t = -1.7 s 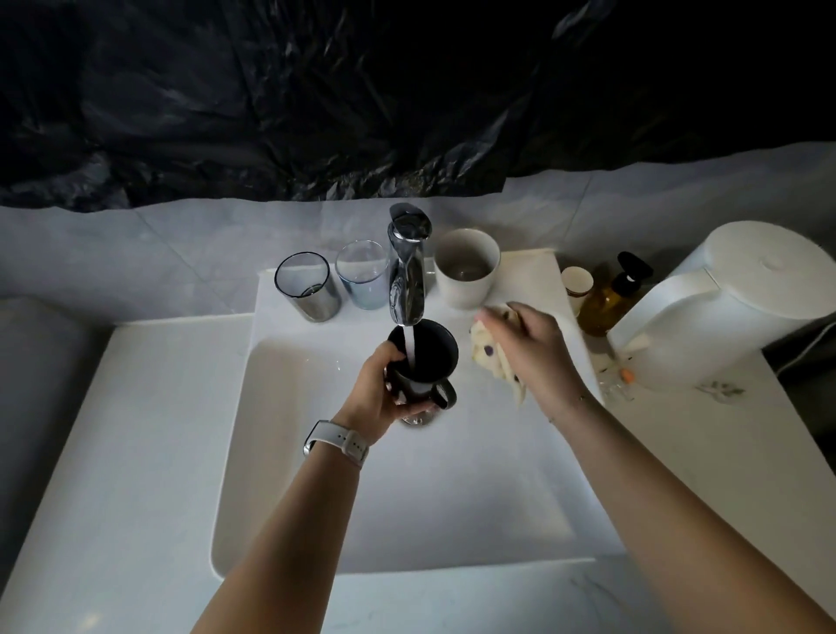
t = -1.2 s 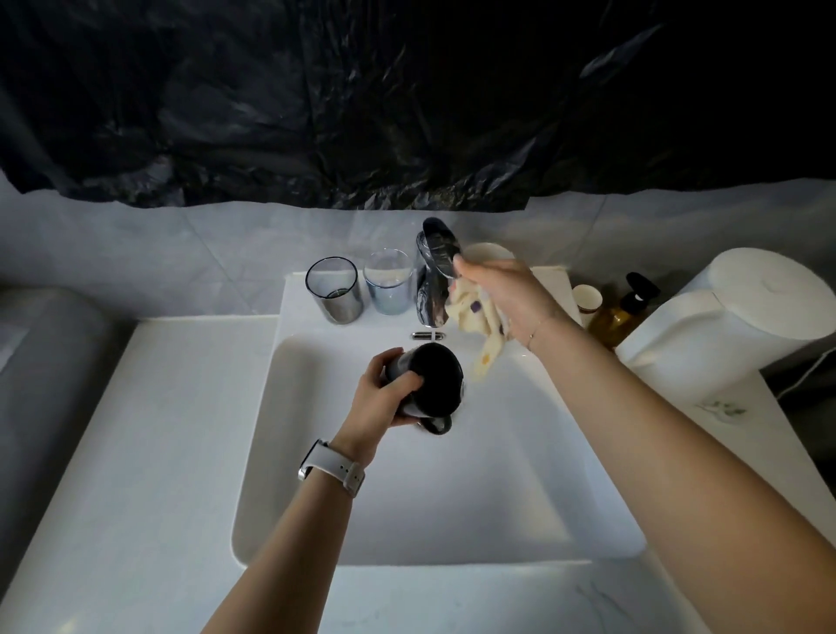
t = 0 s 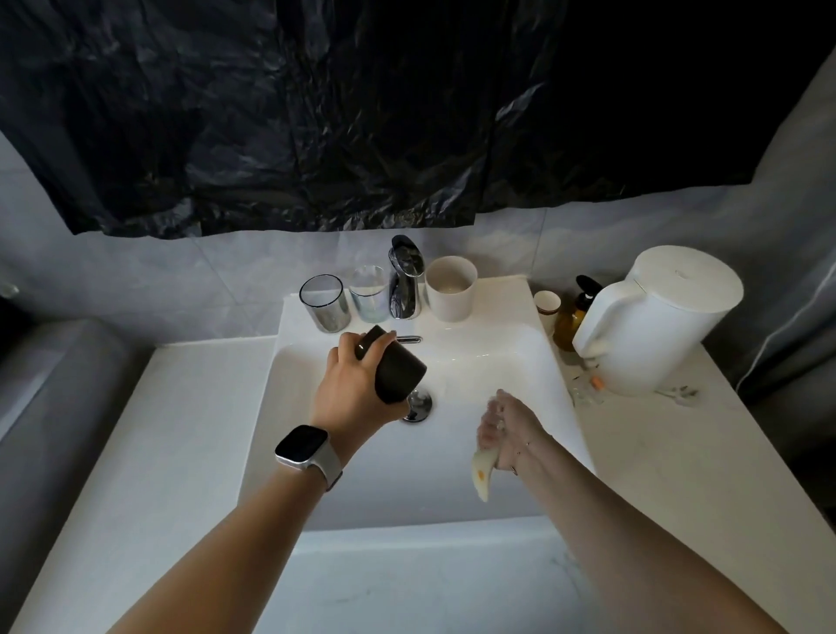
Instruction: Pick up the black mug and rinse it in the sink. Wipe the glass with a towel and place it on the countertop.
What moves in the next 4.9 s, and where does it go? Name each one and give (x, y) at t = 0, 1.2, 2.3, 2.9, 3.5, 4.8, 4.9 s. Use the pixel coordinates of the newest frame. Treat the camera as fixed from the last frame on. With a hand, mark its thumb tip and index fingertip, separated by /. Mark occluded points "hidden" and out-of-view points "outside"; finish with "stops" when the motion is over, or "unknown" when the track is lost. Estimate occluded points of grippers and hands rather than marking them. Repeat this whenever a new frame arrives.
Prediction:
black mug: (393, 367) (505, 283) (497, 280) stops
cream spotted towel: (485, 468) (535, 308) (382, 468) (387, 437) (375, 435) (378, 474) (378, 474)
left hand: (403, 401)/(390, 332) (476, 305)/(486, 309) (374, 444)/(371, 469) (357, 438)/(366, 452) (335, 400)/(361, 408) (358, 452)/(354, 460) (349, 475)/(352, 468)
right hand: (492, 398)/(498, 413) (518, 296)/(515, 307) (426, 464)/(445, 423) (404, 429)/(389, 419) (382, 406)/(385, 421) (410, 485)/(403, 470) (419, 461)/(402, 450)

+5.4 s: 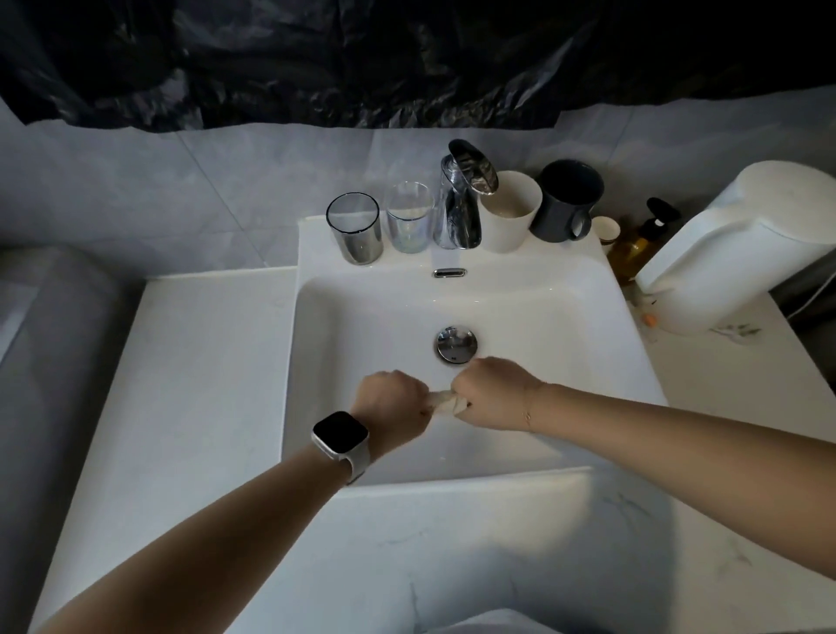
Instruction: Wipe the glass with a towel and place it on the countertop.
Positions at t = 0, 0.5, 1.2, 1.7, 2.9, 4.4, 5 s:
cream spotted towel: (445, 403) (429, 381) (437, 385) (479, 378) (418, 349) (545, 380) (522, 411)
smoky gray glass: (355, 227) (355, 227) (355, 227) (355, 227) (355, 227) (481, 381) (503, 380)
left hand: (426, 396)/(412, 403) (410, 381)/(401, 374) (364, 339)/(375, 344) (469, 372)/(453, 383) (395, 289)/(381, 288) (492, 375)/(470, 364) (466, 348)/(484, 349)
right hand: (462, 405)/(478, 409) (420, 399)/(450, 393) (475, 361)/(479, 374) (493, 313)/(492, 321) (454, 351)/(438, 353) (533, 344)/(513, 356) (539, 317)/(516, 384)

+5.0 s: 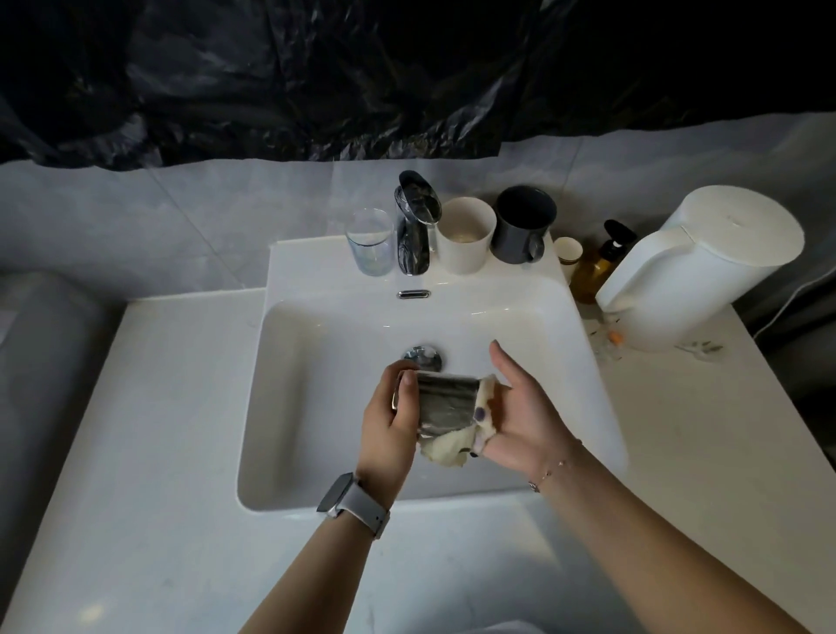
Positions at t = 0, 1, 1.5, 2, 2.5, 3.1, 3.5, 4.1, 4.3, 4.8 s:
cream spotted towel: (460, 434) (463, 373) (451, 451) (495, 390) (475, 422) (450, 404) (470, 410) (484, 413) (467, 394) (457, 377)
smoky gray glass: (441, 404) (418, 398) (429, 411) (421, 395) (438, 404) (426, 397) (438, 404) (427, 372) (441, 358) (425, 379)
left hand: (409, 372)/(427, 373) (402, 370)/(428, 390) (407, 374)/(416, 379) (392, 372)/(412, 393) (419, 366)/(426, 380) (394, 375)/(419, 387) (403, 378)/(425, 390) (389, 362)/(409, 369) (436, 360)/(425, 355) (401, 351)/(451, 364)
right hand: (476, 342)/(457, 408) (409, 382)/(413, 409) (465, 346)/(433, 373) (534, 325)/(512, 387) (430, 345)/(438, 397) (462, 347)/(442, 364) (458, 352)/(445, 380) (508, 378)/(461, 374) (497, 357)/(461, 352) (459, 347)/(440, 345)

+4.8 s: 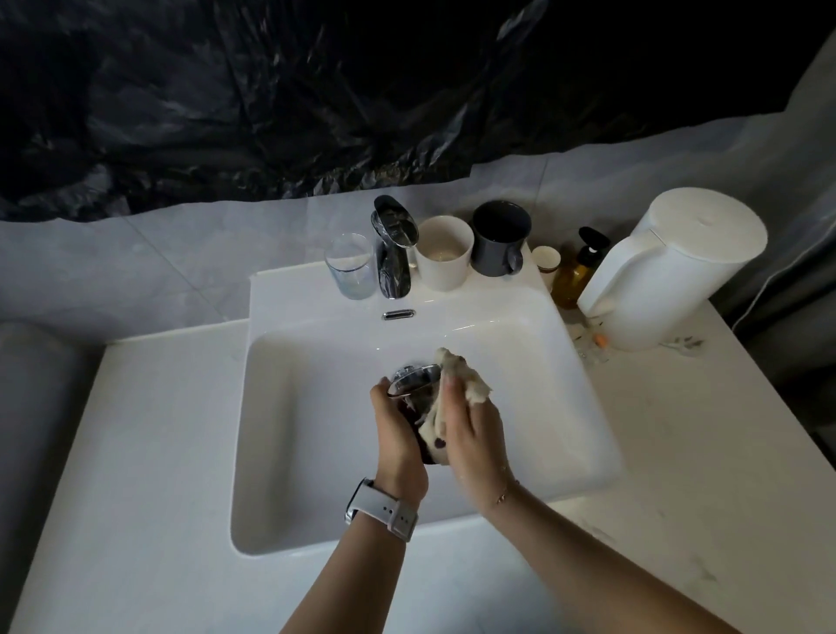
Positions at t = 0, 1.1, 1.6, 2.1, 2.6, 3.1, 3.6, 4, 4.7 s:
cream spotted towel: (447, 399) (475, 467) (492, 399) (439, 403) (423, 384) (429, 369) (417, 481) (423, 367) (417, 431)
smoky gray glass: (415, 403) (459, 430) (449, 409) (402, 437) (379, 431) (396, 411) (404, 397) (403, 413) (344, 402)
left hand: (389, 375)/(440, 385) (447, 354)/(464, 340) (426, 367)/(450, 382) (385, 414)/(419, 410) (357, 421)/(380, 416) (365, 384)/(395, 391) (365, 378)/(377, 373) (376, 385)/(408, 388) (295, 391)/(327, 389)
right hand: (446, 368)/(427, 367) (458, 415)/(445, 430) (500, 354)/(473, 368) (432, 425)/(411, 406) (415, 418)/(403, 416) (426, 395)/(418, 411) (427, 352)/(401, 367) (412, 363)/(401, 365) (422, 343)/(404, 371)

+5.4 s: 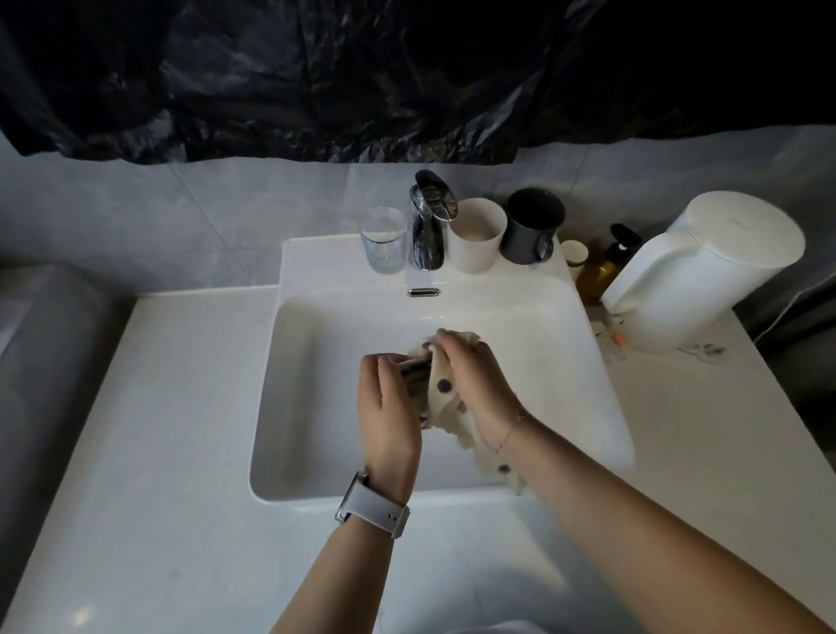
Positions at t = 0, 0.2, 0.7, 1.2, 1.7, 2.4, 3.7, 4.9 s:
cream spotted towel: (452, 399) (452, 422) (457, 430) (496, 353) (445, 394) (462, 369) (446, 451) (431, 412)
smoky gray glass: (415, 386) (428, 379) (432, 370) (419, 374) (416, 384) (427, 389) (437, 403) (425, 437)
left hand: (383, 360)/(406, 365) (415, 359)/(423, 362) (473, 404)/(425, 343) (440, 405)/(405, 343) (420, 413)/(420, 345) (432, 422)/(431, 351) (428, 439)/(429, 363) (400, 390)/(412, 417)
right hand: (432, 336)/(416, 361) (442, 349)/(434, 364) (460, 376)/(439, 360) (499, 316)/(486, 335) (406, 372)/(417, 419) (422, 373)/(439, 416) (422, 419)/(408, 413) (459, 422)/(447, 428)

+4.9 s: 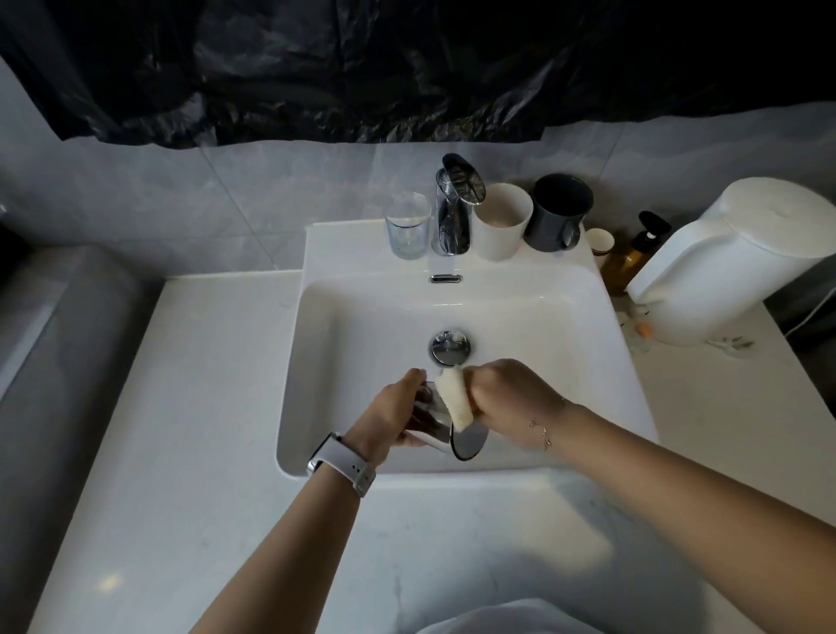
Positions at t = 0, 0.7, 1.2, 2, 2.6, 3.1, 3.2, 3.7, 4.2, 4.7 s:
cream spotted towel: (455, 396) (449, 410) (366, 386) (389, 405) (523, 371) (540, 344) (536, 342) (535, 366) (503, 382) (492, 405)
smoky gray glass: (447, 421) (399, 379) (229, 419) (225, 445) stops
clear bluish glass: (408, 225) (408, 225) (408, 225) (408, 225) (408, 225) (406, 222) (405, 221) (408, 330) (455, 417) (450, 408)
left hand: (423, 374)/(436, 400) (417, 426)/(388, 339) (258, 427)/(193, 407) (242, 448)/(188, 418) (416, 320)/(398, 302) (425, 241)/(395, 223) (426, 236)/(397, 223) (440, 358)/(400, 321) (485, 448)/(466, 401) (450, 369)/(446, 382)
right hand: (483, 407)/(470, 412) (434, 372)/(428, 378) (359, 360)/(362, 356) (388, 388)/(386, 381) (519, 355)/(516, 347) (535, 330)/(533, 323) (533, 331)/(530, 322) (530, 352)/(527, 344) (487, 391)/(489, 386) (478, 365)/(489, 419)

